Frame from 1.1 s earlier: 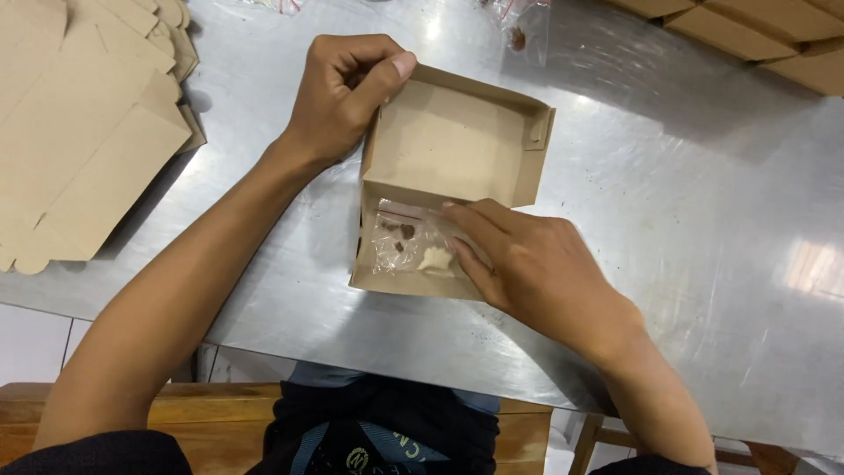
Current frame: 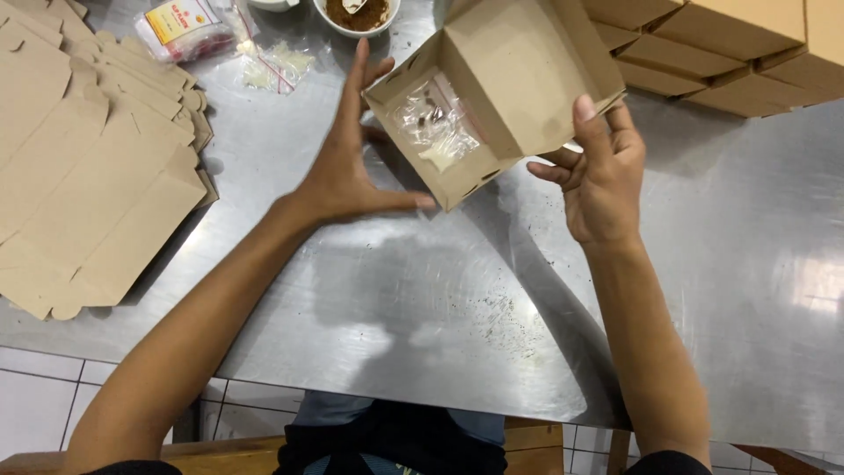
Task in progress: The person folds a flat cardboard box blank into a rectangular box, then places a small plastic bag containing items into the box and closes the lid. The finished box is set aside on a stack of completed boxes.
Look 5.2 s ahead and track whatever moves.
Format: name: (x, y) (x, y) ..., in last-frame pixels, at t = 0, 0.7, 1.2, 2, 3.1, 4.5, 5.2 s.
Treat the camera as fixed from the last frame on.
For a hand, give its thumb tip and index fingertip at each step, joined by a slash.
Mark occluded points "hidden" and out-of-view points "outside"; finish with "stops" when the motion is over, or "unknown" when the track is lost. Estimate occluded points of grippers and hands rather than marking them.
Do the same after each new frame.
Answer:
brown cardboard box with lid: (485, 99) (487, 89) (483, 100) (447, 109) (433, 119) (472, 114) (452, 119)
left hand: (432, 205)/(358, 41) (457, 208)/(392, 87) (456, 213)/(413, 92) (447, 190)/(428, 98) (442, 200)/(350, 86) (444, 180)/(455, 135) (428, 171)/(391, 86)
right hand: (579, 103)/(578, 89) (553, 120)/(581, 86) (526, 141)/(552, 105) (465, 175)/(484, 171) (438, 200)/(471, 126) (472, 171)/(518, 107) (425, 201)/(450, 142)

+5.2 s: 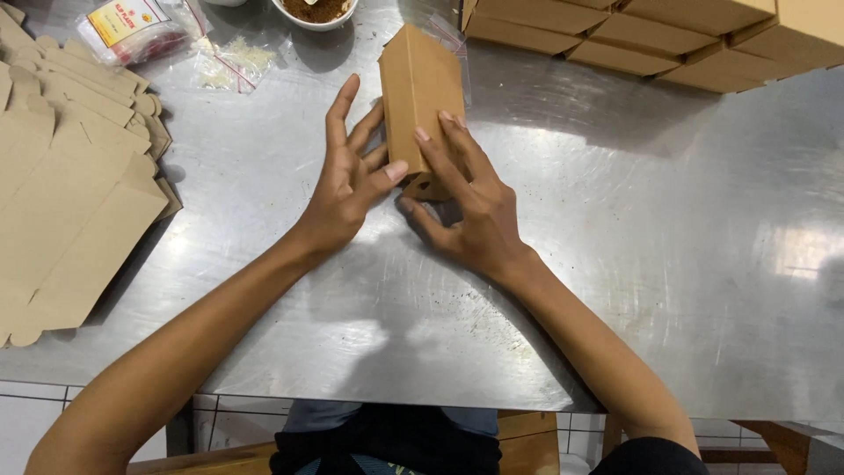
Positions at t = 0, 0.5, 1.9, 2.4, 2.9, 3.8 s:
brown cardboard box with lid: (422, 111) (415, 131) (709, 142) (687, 159) stops
flat cardboard box blank: (63, 240) (63, 240) (63, 240) (63, 240) (63, 240) (7, 223)
left hand: (399, 166)/(355, 79) (402, 150)/(373, 103) (423, 176)/(425, 147) unknown
right hand: (401, 197)/(421, 135) (398, 211)/(425, 171) (688, 149)/(728, 117) (599, 162)/(594, 144) (347, 205)/(318, 201) (239, 186)/(227, 182)

